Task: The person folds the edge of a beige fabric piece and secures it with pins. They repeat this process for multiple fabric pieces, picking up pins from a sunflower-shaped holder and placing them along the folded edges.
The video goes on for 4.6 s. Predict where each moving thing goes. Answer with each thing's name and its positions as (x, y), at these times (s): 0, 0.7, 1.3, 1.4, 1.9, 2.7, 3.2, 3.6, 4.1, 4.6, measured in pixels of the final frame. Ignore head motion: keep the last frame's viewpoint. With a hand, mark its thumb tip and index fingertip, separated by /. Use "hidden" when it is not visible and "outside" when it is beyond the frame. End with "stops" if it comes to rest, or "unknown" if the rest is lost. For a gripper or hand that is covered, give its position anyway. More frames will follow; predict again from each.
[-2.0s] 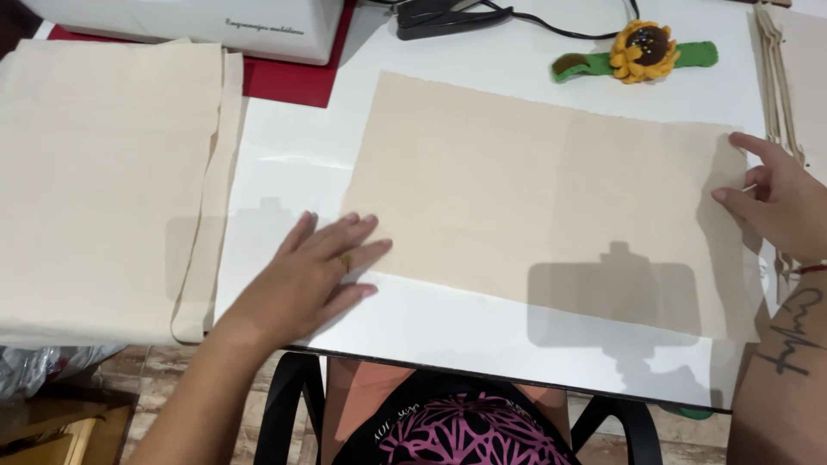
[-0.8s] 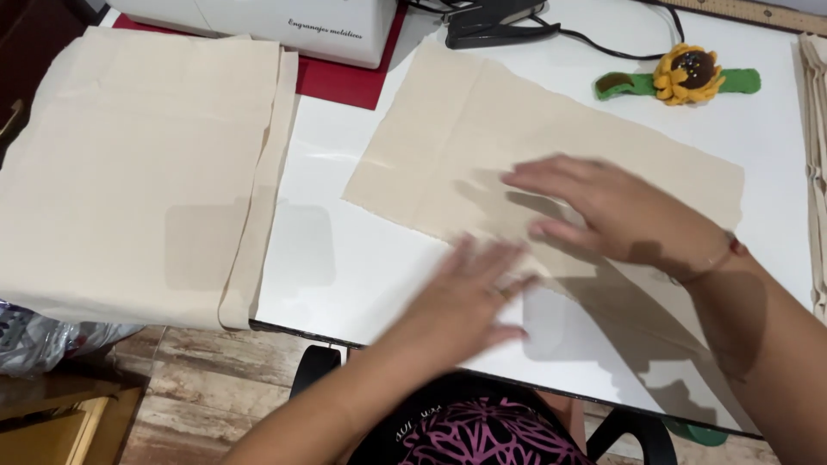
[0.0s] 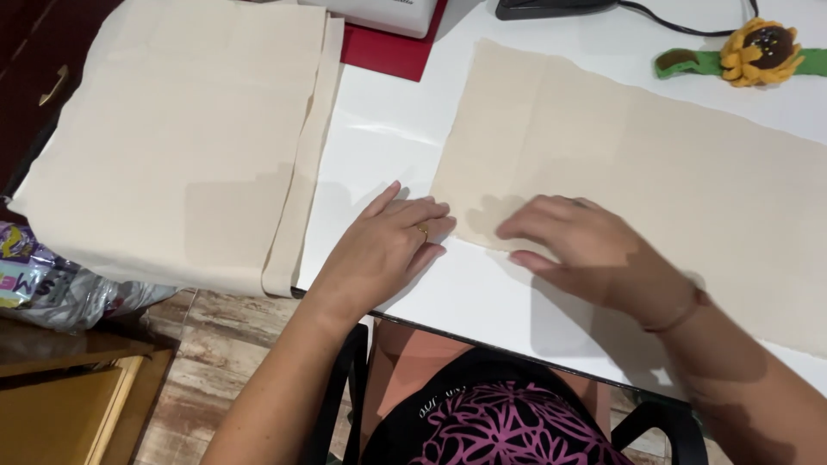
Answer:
beige rectangular fabric piece: (646, 191) (644, 191) (602, 224) (602, 246) (621, 284) (626, 212) (620, 208) (625, 220) (608, 220) (603, 218)
left hand: (438, 250)/(450, 228) (434, 246)/(442, 220) (475, 248)/(474, 247) (483, 257)/(488, 248) (502, 357)/(504, 349) (455, 267)/(464, 224) (365, 223)/(388, 198) (417, 255)/(428, 243) (410, 250)/(412, 245) (405, 249)/(399, 254)
right hand: (514, 259)/(500, 238) (501, 257)/(507, 253) (524, 281)/(527, 285) (538, 342)/(554, 364) (823, 305)/(783, 328) (702, 295)/(685, 222) (492, 283)/(477, 250) (488, 261)/(491, 264) (477, 268)/(480, 261) (436, 262)/(442, 258)

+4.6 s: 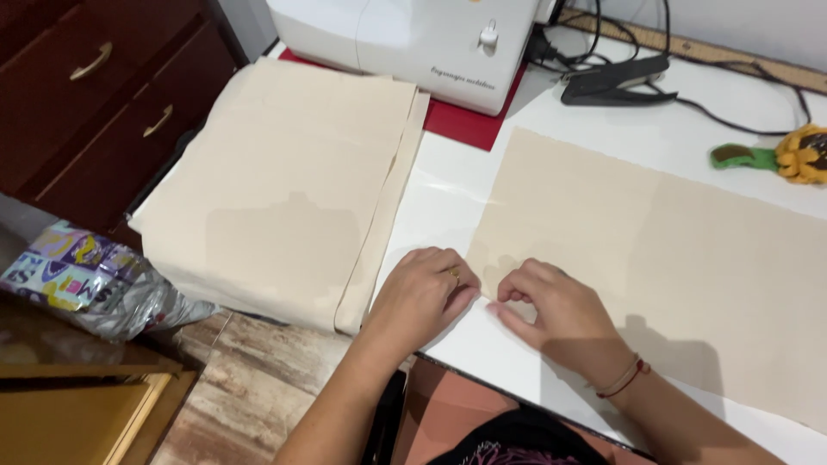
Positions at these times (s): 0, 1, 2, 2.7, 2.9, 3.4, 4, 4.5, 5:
beige rectangular fabric piece: (672, 282) (671, 278) (656, 259) (653, 259) (652, 260) (651, 263) (652, 264) (656, 265) (659, 266)
left hand: (473, 291)/(466, 295) (472, 282)/(463, 287) (472, 273)/(459, 285) (467, 277)/(455, 291) (467, 278)/(460, 282) (497, 324)/(494, 291) (517, 353)/(491, 288) (530, 378)/(507, 289) (554, 385)/(520, 298)
right hand: (500, 306)/(505, 303) (502, 294)/(510, 300) (510, 286)/(520, 295) (508, 286)/(520, 295) (507, 290)/(518, 297) (506, 290)/(519, 297) (523, 298)/(530, 304) (547, 311)/(558, 316) (567, 321)/(579, 325)

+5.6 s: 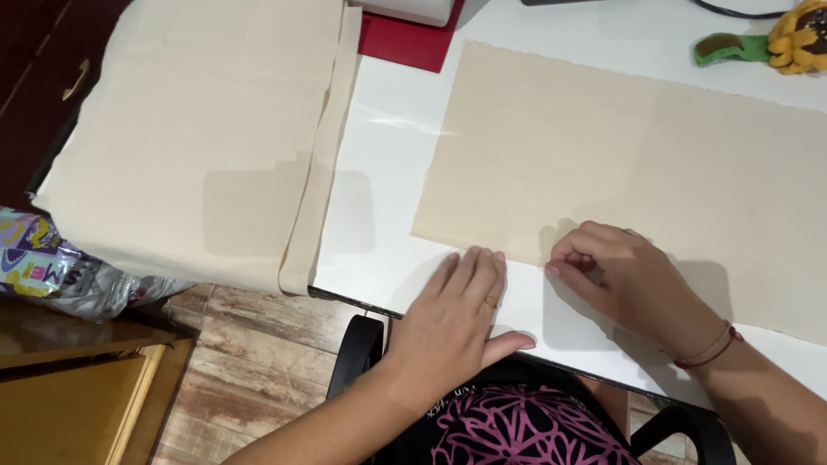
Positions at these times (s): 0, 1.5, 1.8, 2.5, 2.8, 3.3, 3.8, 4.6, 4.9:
beige rectangular fabric piece: (620, 191) (647, 183) (649, 185) stops
left hand: (537, 349)/(493, 259) (588, 375)/(555, 268) (588, 366)/(572, 274) (609, 370)/(590, 276) (630, 379)/(599, 284) (642, 378)/(626, 290) (656, 374)/(645, 296) (692, 397)/(686, 308) (703, 409)/(689, 309)
right hand: (553, 271)/(558, 272) (586, 287)/(588, 283) (601, 288)/(602, 288) (623, 296)/(631, 292) (626, 301)/(645, 297) (639, 307)/(677, 313) (663, 314)/(681, 313) (695, 331)/(710, 331) (711, 330)/(715, 327)

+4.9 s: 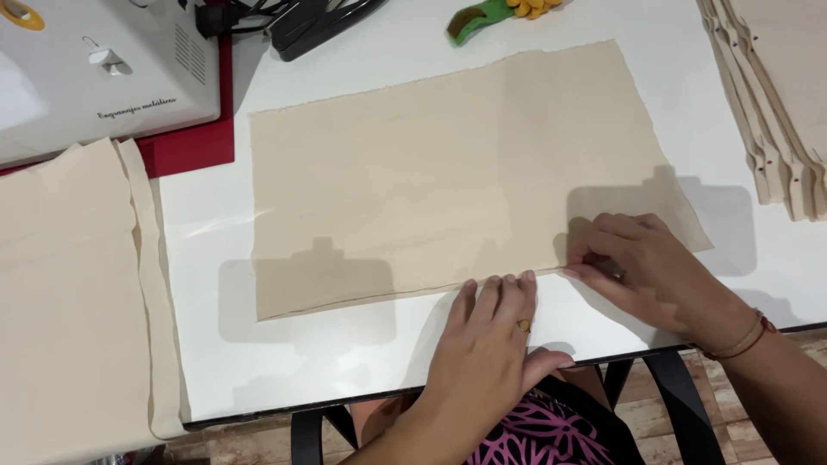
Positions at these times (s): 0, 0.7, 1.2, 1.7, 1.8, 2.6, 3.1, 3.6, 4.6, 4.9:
left hand: (574, 359)/(525, 272) (602, 356)/(549, 267) (621, 355)/(570, 269) (636, 347)/(576, 291) (644, 350)/(581, 292) (688, 337)/(625, 259) (701, 348)/(661, 248) (701, 346)/(666, 244) (542, 353)/(526, 284) (363, 360)/(345, 347)
right hand: (571, 272)/(576, 266) (591, 269)/(598, 262) (625, 267)/(628, 254) (646, 268)/(648, 252) (660, 261)/(661, 249) (688, 252)/(690, 248) (686, 255)/(702, 255) (695, 250)/(692, 242) (713, 247)/(704, 235) (537, 302)/(517, 282)

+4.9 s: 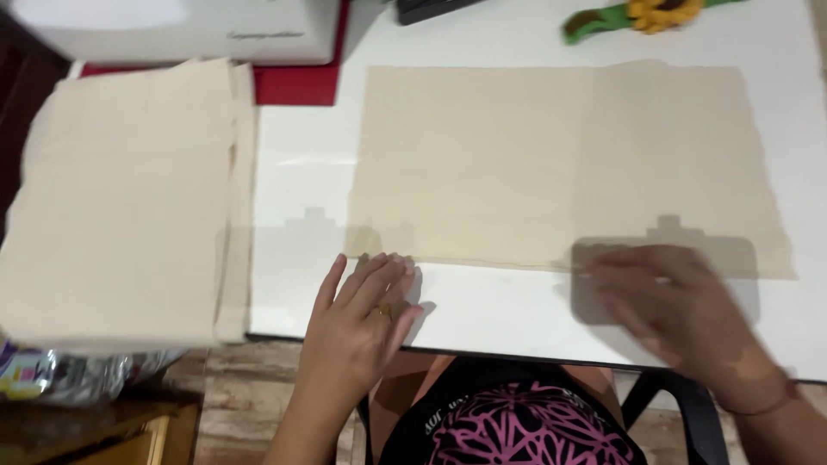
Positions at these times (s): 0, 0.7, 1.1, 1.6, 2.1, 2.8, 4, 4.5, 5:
beige rectangular fabric piece: (562, 165) (502, 171) (505, 167) (508, 170) (513, 168) (516, 169) (532, 169) (549, 175) (549, 175)
left hand: (427, 313)/(411, 297) (363, 271)/(364, 261) (361, 261)/(368, 268) (361, 251)/(353, 255) (365, 245)/(350, 246) (370, 273)/(369, 265) (445, 352)/(440, 252) (442, 351)/(440, 258) (445, 348)/(440, 263)
right hand: (605, 299)/(590, 276) (408, 276)/(398, 258) (400, 266)/(405, 261) (400, 257)/(407, 261) (394, 255)/(410, 258) (398, 254)/(415, 258) (469, 262)/(484, 265) outside (678, 3)/outside

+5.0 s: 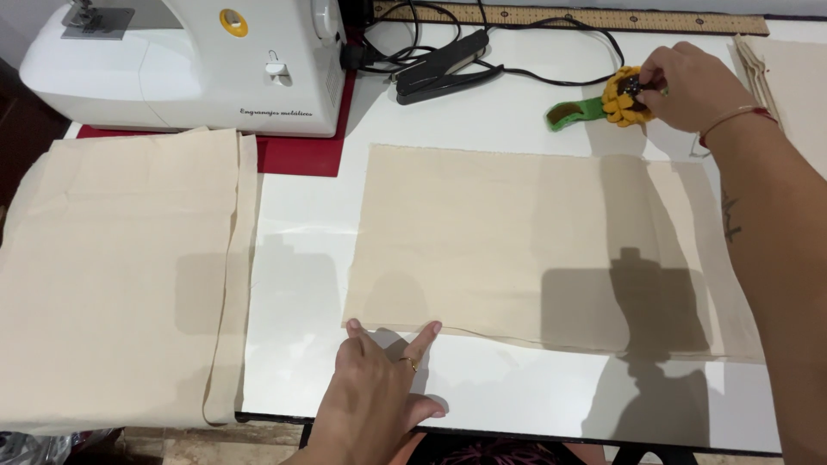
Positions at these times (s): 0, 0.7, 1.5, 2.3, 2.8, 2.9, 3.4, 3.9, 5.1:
sunflower pincushion with green strap: (629, 96) (625, 97) (623, 98) (616, 92) (636, 89) (633, 90) (632, 99) (612, 101) (612, 101)
sewing pin: hidden hidden hidden hidden hidden hidden hidden (589, 138) (565, 229)
sewing pin: hidden hidden hidden hidden hidden hidden hidden (592, 135) (543, 222)
right hand: (642, 94)/(646, 80) (644, 95)/(648, 80) (648, 79)/(640, 80) (649, 74)/(643, 73) (667, 72)/(671, 74) (664, 78)/(666, 79) (665, 83)/(664, 81) (603, 130)/(606, 131) (581, 221)/(585, 230)

